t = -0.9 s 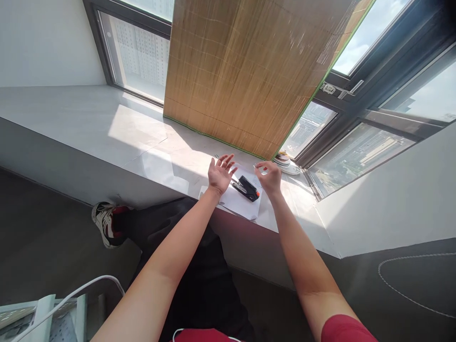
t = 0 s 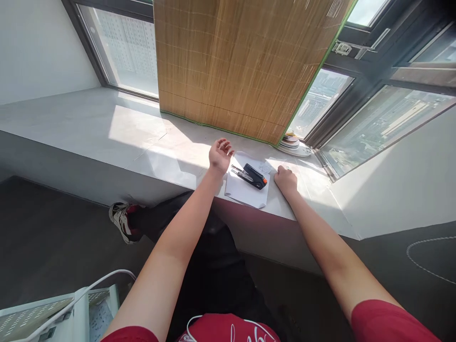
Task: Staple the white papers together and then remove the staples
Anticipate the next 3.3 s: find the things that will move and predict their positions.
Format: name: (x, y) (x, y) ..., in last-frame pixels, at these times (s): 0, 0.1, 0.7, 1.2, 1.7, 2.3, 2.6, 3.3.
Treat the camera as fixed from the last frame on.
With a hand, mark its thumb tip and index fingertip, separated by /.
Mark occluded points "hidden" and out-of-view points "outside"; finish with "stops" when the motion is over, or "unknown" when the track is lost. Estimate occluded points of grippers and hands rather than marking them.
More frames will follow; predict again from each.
left hand: (219, 140)/(224, 139) (223, 140)/(223, 136) (218, 153)/(222, 157) (229, 156)/(230, 155) (236, 167)/(237, 167) (237, 168)/(239, 169) (237, 169)/(240, 170) (242, 177)/(247, 162)
right hand: (279, 174)/(278, 174) (279, 174)/(278, 174) (279, 173)/(276, 173) (270, 174)/(268, 175) (248, 179)/(249, 168) stops

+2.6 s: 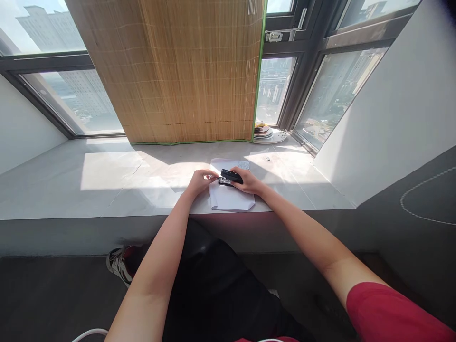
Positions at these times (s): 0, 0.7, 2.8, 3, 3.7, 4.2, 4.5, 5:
black stapler with orange button: (231, 178) (232, 177) (248, 168) (247, 168) (248, 169) (248, 170) (247, 169) (243, 171)
white paper sheets: (232, 189) (232, 189) (217, 183) (215, 184) (220, 187) (227, 195) (225, 199) (230, 203)
left hand: (216, 178)/(219, 178) (223, 185)/(224, 168) (196, 171)/(195, 170) (199, 174)/(196, 176) (199, 169)/(202, 168) (210, 172)/(204, 162) (236, 189)/(237, 178) (241, 192)/(242, 181)
right hand: (231, 183)/(229, 175) (231, 182)/(228, 175) (248, 171)/(245, 164) (248, 171)/(245, 164) (248, 172)/(244, 164) (246, 173)/(243, 166) (242, 171)/(238, 165) (241, 171)/(234, 166)

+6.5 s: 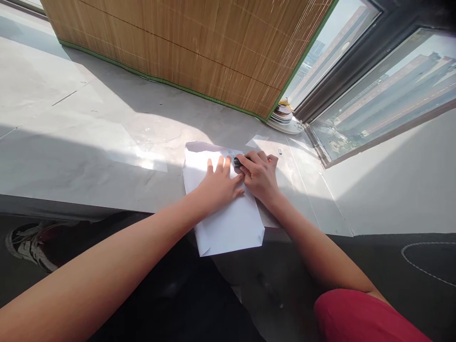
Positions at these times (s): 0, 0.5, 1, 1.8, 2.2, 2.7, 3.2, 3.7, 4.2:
black stapler with orange button: (242, 163) (255, 158) (259, 157) (211, 152) (216, 157) (221, 163) (277, 179) (411, 228) (411, 228)
white paper sheets: (223, 202) (222, 202) (223, 201) (217, 186) (217, 186) (217, 186) (251, 193) (271, 192) (271, 192)
left hand: (241, 189)/(243, 173) (242, 189)/(244, 171) (238, 179)/(231, 174) (174, 142)/(177, 142) (171, 146)/(173, 144) (170, 143)/(172, 138) stops
right hand: (245, 165)/(235, 159) (257, 158)/(251, 146) (257, 160)/(259, 148) (207, 160)/(210, 150) (271, 161)/(269, 173) (227, 156)/(226, 154) (252, 175)/(254, 169) (320, 166)/(309, 176) (310, 168)/(304, 177)

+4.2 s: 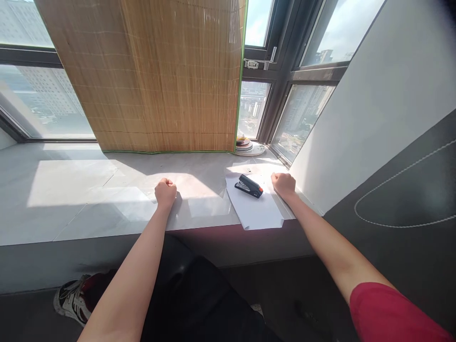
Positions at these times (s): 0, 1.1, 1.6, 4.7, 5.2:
black stapler with orange button: (249, 186) (249, 186) (249, 186) (211, 187) (215, 188)
white paper sheets: (254, 202) hidden (190, 208) (217, 206) (217, 206)
left hand: (172, 189)/(172, 185) (170, 187)/(170, 184) (151, 186)/(152, 183) unknown

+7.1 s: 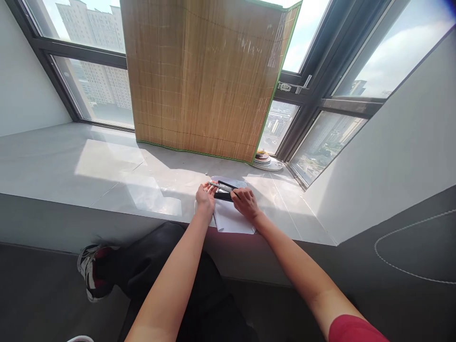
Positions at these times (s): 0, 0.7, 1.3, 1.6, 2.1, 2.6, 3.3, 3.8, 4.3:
small strip of metal staples: hidden (216, 185) (221, 186) (254, 167) (258, 177) (260, 178) (261, 180) hidden hidden
left hand: (205, 184)/(207, 181) (200, 175)/(213, 171) (213, 172)/(224, 172) (191, 177)/(199, 184) (204, 170)/(205, 170) (207, 178)/(206, 178) (199, 180)/(198, 179) (211, 180)/(207, 177) (212, 184)/(217, 183)
right hand: (236, 195)/(229, 195) (230, 192)/(236, 191) (223, 187)/(222, 188) (261, 168)/(260, 169) (260, 179)/(259, 179) (263, 178)/(263, 178) (259, 185)/(260, 183) (229, 198)/(230, 188) (230, 198)/(233, 191)

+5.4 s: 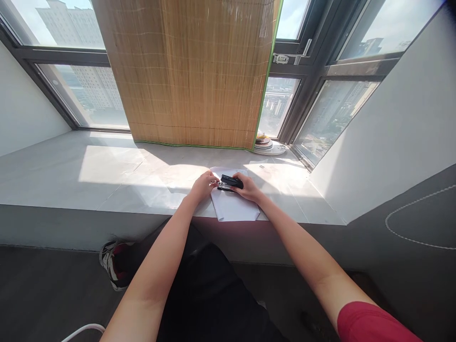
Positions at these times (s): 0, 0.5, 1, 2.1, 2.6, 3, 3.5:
black stapler with orange button: (231, 183) (230, 183) (231, 183) (230, 184) (230, 184) (231, 183) (245, 172)
left hand: (216, 185)/(220, 183) (214, 185)/(216, 177) (215, 184)/(220, 188) (215, 184)/(220, 185) (214, 183)/(218, 184) (218, 187)/(218, 178) (212, 180)/(207, 177)
right hand: (230, 188)/(232, 181) (231, 187)/(232, 181) (231, 188)/(232, 181) (231, 188)/(232, 181) (231, 188)/(232, 181) (231, 187)/(232, 180) (243, 176)/(245, 169)

